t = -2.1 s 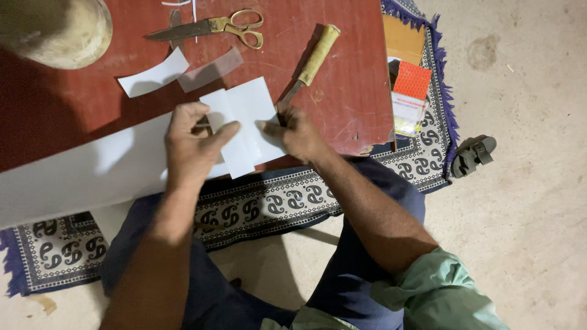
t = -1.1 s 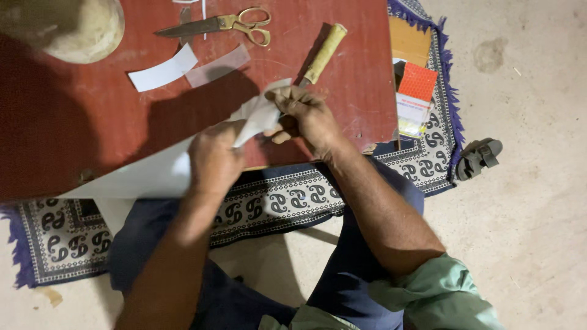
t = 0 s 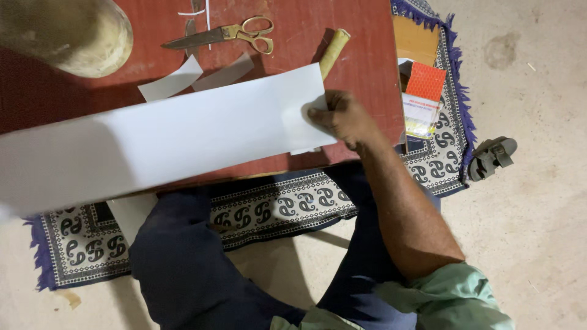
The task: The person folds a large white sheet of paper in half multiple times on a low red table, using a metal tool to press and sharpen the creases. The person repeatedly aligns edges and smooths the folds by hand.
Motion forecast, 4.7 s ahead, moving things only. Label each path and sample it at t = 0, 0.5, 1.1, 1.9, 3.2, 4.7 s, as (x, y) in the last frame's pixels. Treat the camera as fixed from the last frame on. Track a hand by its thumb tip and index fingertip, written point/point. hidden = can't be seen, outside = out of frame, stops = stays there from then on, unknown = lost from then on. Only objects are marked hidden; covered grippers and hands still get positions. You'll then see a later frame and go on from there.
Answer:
long white paper sheet: (165, 138) (190, 170) (173, 144) (176, 155) (171, 157) (199, 145)
left hand: (95, 193)/(74, 165) (251, 130)/(241, 85) (220, 76)/(211, 71) (258, 135)/(250, 106) (248, 176)/(248, 154) (299, 139)/(301, 115)
right hand: (310, 113)/(308, 108) (270, 133)/(263, 129) (291, 118)/(281, 104) (280, 107)/(280, 102) (318, 110)/(325, 92) (314, 128)/(314, 96)

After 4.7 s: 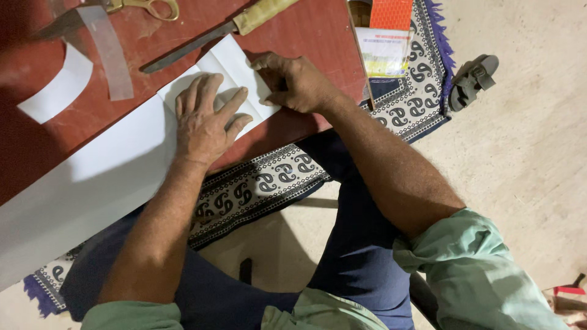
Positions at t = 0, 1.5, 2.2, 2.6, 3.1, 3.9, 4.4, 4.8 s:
long white paper sheet: (128, 160) (149, 146) (132, 159) (132, 163) (122, 158) (112, 168) (113, 161) (125, 158)
metal blade tool with yellow handle: (227, 27) (227, 27) (227, 27) (227, 27) (227, 27) outside outside (302, 13)
left hand: (250, 121)/(245, 92) (252, 121)/(254, 99) (253, 122)/(256, 101) (254, 121)/(256, 102) (250, 112)/(254, 92) (259, 88)/(253, 62) (252, 96)/(251, 75) (248, 95)/(248, 78)
right hand: (264, 104)/(254, 65) (275, 104)/(262, 66) (284, 105)/(256, 65) (282, 105)/(256, 77) (260, 67)/(261, 25) (176, 21)/(156, 9) (179, 47)/(176, 43) (245, 40)/(240, 32)

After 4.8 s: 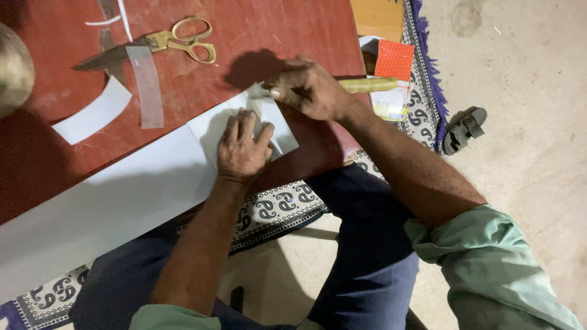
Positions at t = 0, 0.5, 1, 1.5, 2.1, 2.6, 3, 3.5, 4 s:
long white paper sheet: (142, 191) (149, 190) (149, 190) (154, 182) (149, 183) (141, 184) (139, 192) (137, 196) (142, 207)
metal blade tool with yellow handle: (330, 87) (347, 115) (358, 98) (354, 98) (359, 102) (335, 55) (314, 63) (296, 52) (296, 52)
left hand: (264, 138)/(266, 124) (262, 142)/(268, 126) (261, 141)/(268, 126) (264, 143)/(268, 127) (266, 142)/(266, 129) (266, 136)/(263, 127) (264, 141)/(268, 117) (277, 137)/(273, 111) (269, 151)/(288, 110)
right hand: (271, 95)/(267, 88) (286, 119)/(288, 111) (296, 120)/(286, 110) (304, 138)/(295, 128) (309, 146)/(304, 141) (263, 74)/(263, 70) (232, 57)/(232, 45) (293, 134)/(299, 121) (294, 149)/(295, 130)

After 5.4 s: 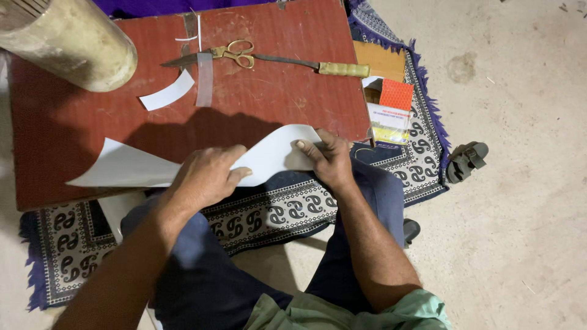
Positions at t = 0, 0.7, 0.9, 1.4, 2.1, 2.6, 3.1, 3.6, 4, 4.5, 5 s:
long white paper sheet: (197, 165) (256, 155) (266, 141) (233, 142) (219, 138) (214, 139) (216, 131) (211, 127) (216, 134) (219, 132) (214, 133)
left hand: (252, 173)/(242, 159) (245, 154)/(238, 132) (188, 174)/(186, 162) (181, 133)/(179, 122) (229, 148)/(235, 130) (244, 166)/(237, 134) (238, 140)/(230, 116) (273, 148)/(259, 106) (279, 152)/(261, 114) stops
right hand: (299, 147)/(299, 144) (284, 152)/(294, 140) (325, 126)/(333, 117) (262, 153)/(253, 131) (228, 175)/(232, 145) (260, 118)/(277, 100) (272, 114)/(272, 107) (273, 108)/(271, 102) (274, 113)/(272, 110) stops

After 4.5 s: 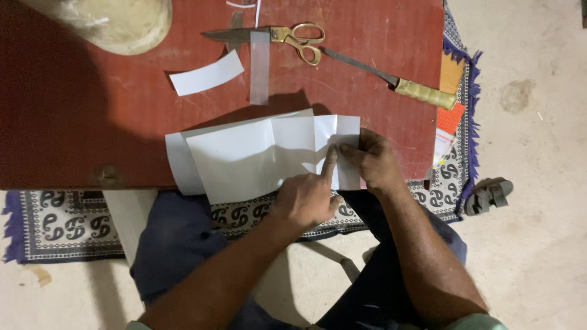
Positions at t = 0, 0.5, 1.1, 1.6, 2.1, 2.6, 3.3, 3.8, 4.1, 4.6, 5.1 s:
long white paper sheet: (266, 156) (260, 157) (267, 156) (270, 157) (268, 159) (265, 158) (263, 156) (253, 156) (248, 158) (245, 157) (238, 159)
left hand: (337, 201)/(325, 147) (337, 202)/(326, 147) (339, 202)/(322, 142) (314, 218)/(294, 157) (310, 221)/(292, 159) (282, 225)/(264, 160) (254, 203)/(261, 155) (236, 199)/(248, 156) (225, 197)/(238, 154) (220, 201)/(227, 156) (213, 191)/(218, 157)
right hand: (343, 148)/(340, 139) (341, 149)/(338, 141) (346, 145)/(344, 135) (351, 146)/(348, 135) (350, 147)/(348, 137) (348, 150)/(346, 139) (345, 148)/(344, 139) (331, 147)/(337, 125) (320, 147)/(311, 130) (287, 159)/(308, 128) (280, 161)/(299, 127)

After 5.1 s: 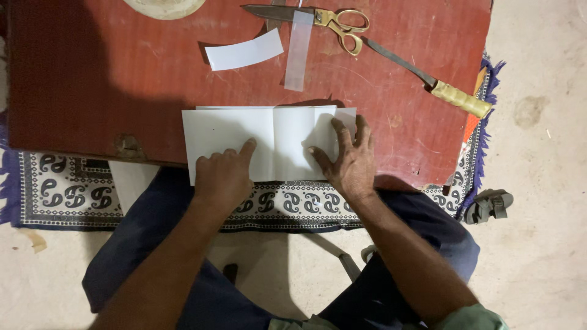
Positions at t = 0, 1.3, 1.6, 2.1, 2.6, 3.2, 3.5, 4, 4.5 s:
long white paper sheet: (270, 145) (296, 138) (292, 138) (291, 136) (282, 137) stops
left hand: (241, 175)/(249, 140) (299, 167)/(296, 130) (293, 167)/(290, 132) (292, 155)/(313, 132) (296, 162)/(304, 135) (297, 162)/(299, 132) (297, 163)/(299, 132) (307, 159)/(302, 127) (306, 159)/(300, 125)
right hand: (311, 152)/(336, 119) (342, 149)/(368, 108) (347, 138)/(367, 112) (349, 140)/(353, 117) (322, 149)/(325, 124) (321, 146)/(325, 118) (323, 145)/(327, 119) (324, 141)/(323, 123) (326, 140)/(350, 105)

